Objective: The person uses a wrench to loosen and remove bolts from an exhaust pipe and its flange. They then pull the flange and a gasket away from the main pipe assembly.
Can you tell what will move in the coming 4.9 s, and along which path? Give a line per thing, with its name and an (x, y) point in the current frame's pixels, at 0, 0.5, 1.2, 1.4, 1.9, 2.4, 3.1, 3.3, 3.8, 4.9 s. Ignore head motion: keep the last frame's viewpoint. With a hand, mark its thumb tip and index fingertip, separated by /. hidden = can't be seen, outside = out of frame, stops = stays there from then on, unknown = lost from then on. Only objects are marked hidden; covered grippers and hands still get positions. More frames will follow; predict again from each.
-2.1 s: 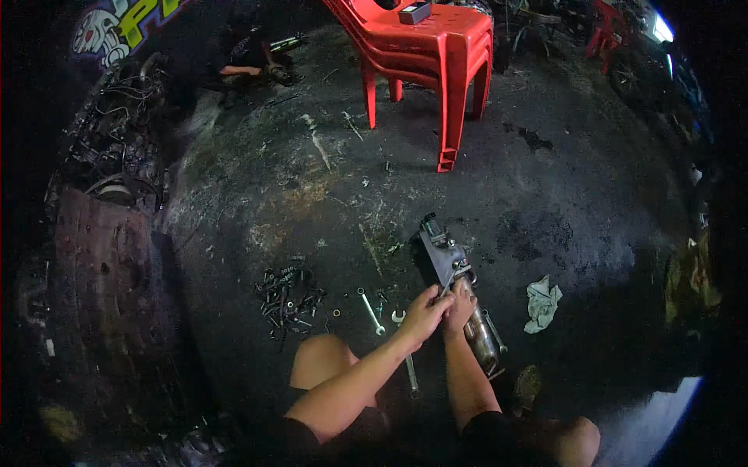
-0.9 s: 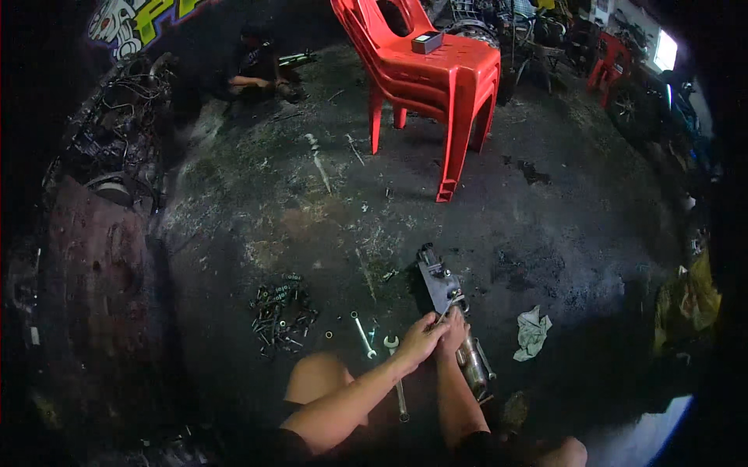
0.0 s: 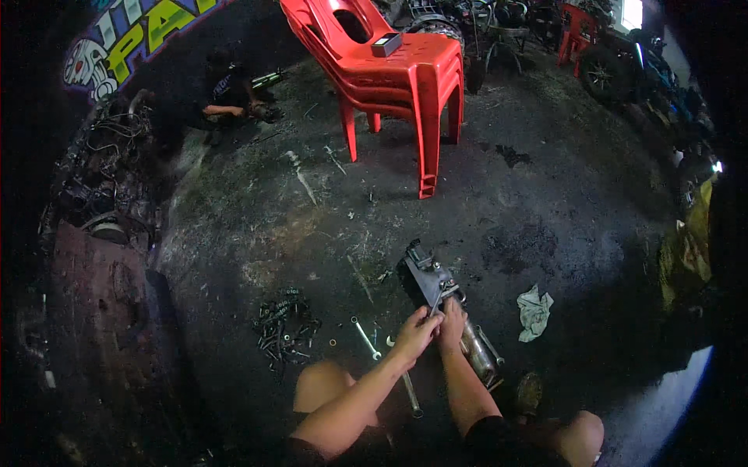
steel exhaust pipe with flanges: (477, 348) (464, 348) (457, 351) (459, 352) (455, 353) (459, 353) (438, 339) (438, 339) (438, 339) (474, 337)
small combination wrench: (437, 306) (436, 307) (436, 306) (438, 306) (436, 308) (439, 306) (400, 297) (387, 294) (416, 288) (405, 272)
left hand: (440, 313)/(442, 313) (444, 311)/(445, 312) (444, 312)/(444, 311) (446, 311)/(445, 309) (444, 310)/(444, 308) (445, 309)/(443, 307) (412, 301)/(422, 302) (395, 295)/(403, 292) (435, 282)/(436, 293) (407, 276)/(388, 274)
right hand: (433, 309)/(447, 298) (437, 310)/(445, 300) (435, 309)/(446, 298) (433, 308)/(447, 296) (438, 306)/(447, 296) (440, 309)/(449, 297) (417, 330)/(415, 321) (405, 373)/(402, 359) (535, 358)/(530, 341) (469, 398)/(474, 392)

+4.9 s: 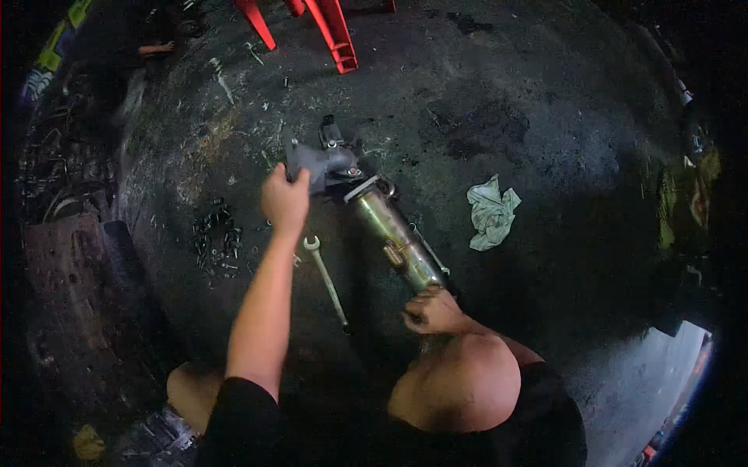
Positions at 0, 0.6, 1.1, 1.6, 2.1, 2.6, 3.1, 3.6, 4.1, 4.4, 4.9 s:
steel exhaust pipe with flanges: (397, 242) (403, 240) (398, 239) (398, 237) (399, 239) (400, 236) (407, 236) (410, 230) (433, 231) (433, 231) (416, 219)
gray cast elbow flange housing: (327, 163) (277, 163) (264, 159) stops
square metal gasket: hidden hidden (345, 202) (345, 202) (345, 202) (337, 196) (323, 211) stops
crumpled white rag: (492, 212) (492, 212) (492, 212) (492, 212) (492, 212) (492, 212) (492, 212) (492, 212) (492, 212) (492, 209) (413, 244)
small combination wrench: (290, 161) (243, 135) (218, 130) (201, 168) (327, 232) (327, 241) (327, 250) stops
left hand: (306, 165)/(287, 165) (251, 140)/(235, 138) (228, 132)/(227, 139) (224, 161)/(227, 167) (334, 233)/(320, 223) (327, 203)/(323, 200) (310, 225)/(304, 222) (303, 239)/(298, 236) (304, 238)/(302, 237) (324, 236)/(320, 235) (418, 256)/(405, 222)
right hand: (405, 317)/(413, 310) (422, 316)/(430, 311) (424, 314)/(434, 313) (429, 314)/(436, 309) (428, 309)/(437, 309) (430, 310)/(435, 303) (434, 310)/(435, 300) (445, 289)/(450, 285) (494, 223)/(500, 212) (494, 221)/(496, 200) (424, 254)/(423, 225)

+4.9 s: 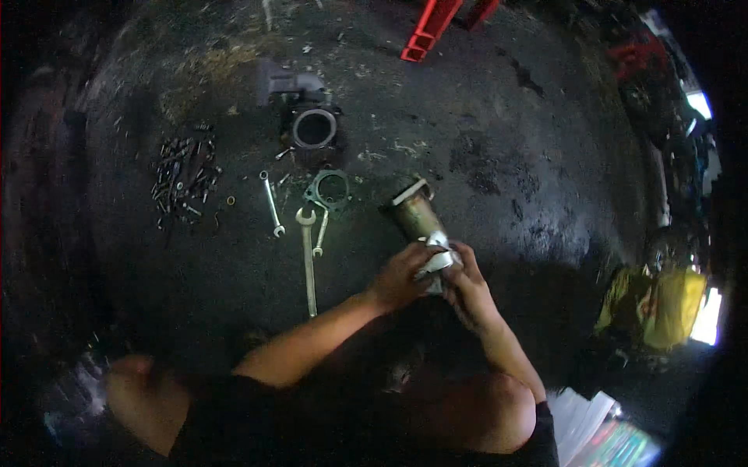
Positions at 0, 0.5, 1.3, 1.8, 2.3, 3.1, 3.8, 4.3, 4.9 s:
steel exhaust pipe with flanges: (428, 233) (447, 249) (447, 249) (437, 244) (427, 235) (430, 240) (428, 224) (445, 194) (433, 188)
crumpled white rag: (435, 260) (421, 190) (422, 187) (402, 190) (396, 189) (346, 233) (347, 228) (350, 233) (350, 233)
left hand: (435, 273)/(435, 237) (415, 194)/(419, 192) (425, 182)/(422, 175) (409, 190)/(407, 185) (401, 184)/(403, 185) (347, 208)/(345, 200) (352, 242)/(349, 223) (434, 273)/(429, 234) (415, 291)/(411, 274)
right hand: (443, 273)/(444, 244) (466, 288)/(474, 270) (466, 297)/(473, 273) (462, 291)/(469, 273) (454, 284)/(462, 269) (451, 296)/(456, 285) (472, 231)/(466, 232) (518, 203)/(507, 210) (425, 229)/(433, 226)

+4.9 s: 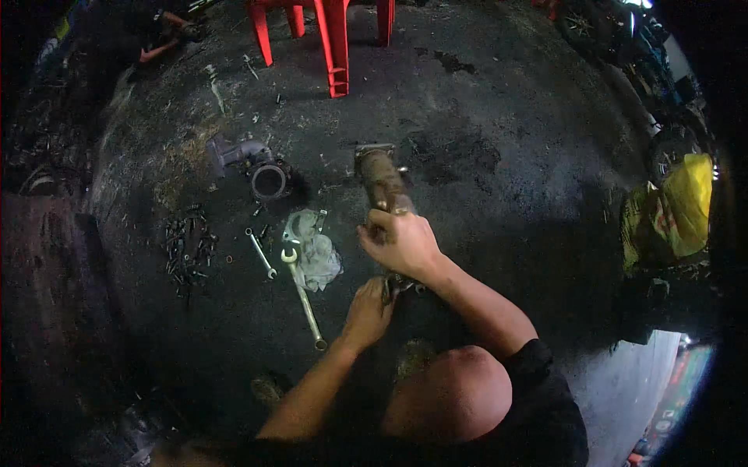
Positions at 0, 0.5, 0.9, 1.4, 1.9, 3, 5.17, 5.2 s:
steel exhaust pipe with flanges: (386, 196) (371, 214) (371, 214) (371, 214) (371, 214) (371, 214) (374, 181) (372, 181)
crumpled white rag: (318, 259) (318, 259) (318, 259) (310, 230) (318, 165) stops
small combination wrench: (311, 266) (311, 266) (311, 266) (311, 266) (311, 266) (322, 288) (337, 265) (337, 265)
left hand: (395, 290)/(389, 276) (352, 308)/(345, 306) (308, 296)/(293, 279) (309, 239)/(303, 217) (322, 300)/(306, 288) (301, 297)/(300, 286) (306, 287)/(295, 282) (305, 288)/(294, 282)
right hand: (367, 228)/(379, 225) (353, 283)/(356, 280) (349, 287)/(339, 275) (437, 288)/(435, 278) (415, 300)/(415, 289) (392, 314)/(391, 298) (369, 256)/(360, 234) (368, 256)/(359, 235)

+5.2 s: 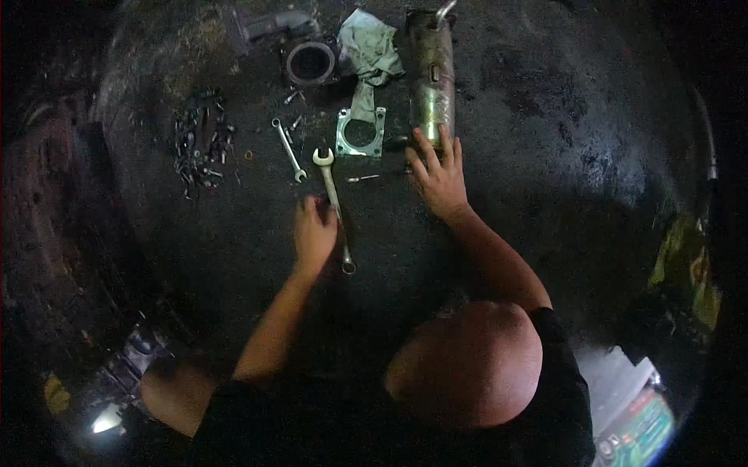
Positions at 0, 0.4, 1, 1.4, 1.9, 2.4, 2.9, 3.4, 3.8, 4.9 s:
large combination wrench: (335, 210) (335, 210) (335, 210) (335, 210) (335, 210) (333, 216) (319, 236) (346, 222) (344, 220) (360, 238)
small combination wrench: (374, 176) (393, 172) (386, 175) (381, 178) (374, 182) stops
left hand: (331, 200)/(318, 191) (376, 174)/(378, 166) (377, 174)/(384, 169) (376, 176)/(386, 170) (359, 169)/(345, 165) (340, 223)/(324, 215) (323, 265)/(314, 260) (336, 236)/(326, 239) (336, 242)/(330, 248) (347, 250)/(336, 257)
right hand: (413, 172)/(408, 145) (410, 171)/(401, 142) (410, 174)/(403, 141) (411, 174)/(405, 143) (410, 172)/(406, 143) (403, 172)/(397, 143) (405, 171)/(394, 148) (399, 169)/(389, 148) (396, 170)/(386, 148) (397, 166)/(380, 145)

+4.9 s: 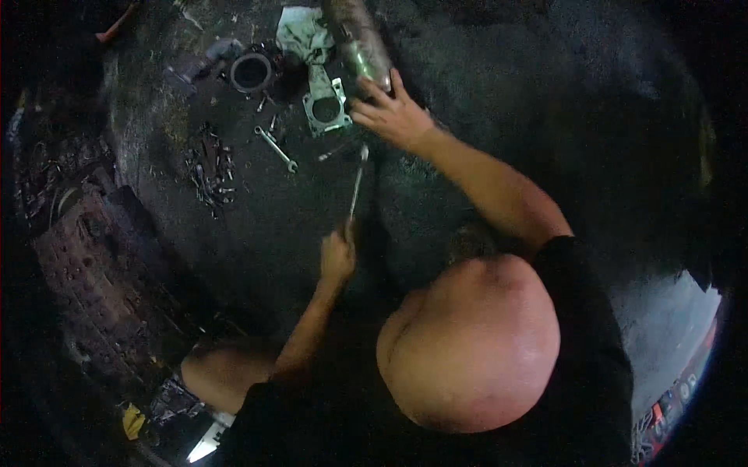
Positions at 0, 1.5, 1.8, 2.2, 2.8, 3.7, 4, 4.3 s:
steel exhaust pipe with flanges: (359, 41) (372, 48) (362, 40) (357, 40) (365, 36) stops
large combination wrench: (354, 201) (355, 200) (369, 216) (376, 222) stops
small combination wrench: (339, 149) (339, 149) (339, 149) (364, 133) hidden hidden hidden hidden
left hand: (347, 216)/(346, 226) (356, 217)/(362, 233) (363, 224)/(351, 228) (347, 148)/(353, 131) (356, 141)/(358, 128) (357, 149)/(358, 131) (364, 143)/(360, 135) (366, 140)/(361, 144)
right hand: (378, 124)/(352, 110) (387, 120)/(360, 103) (390, 122)/(359, 103) (402, 128)/(370, 93) (399, 122)/(375, 96) (397, 122)/(378, 100) (395, 124)/(374, 101) (389, 122)/(374, 112)

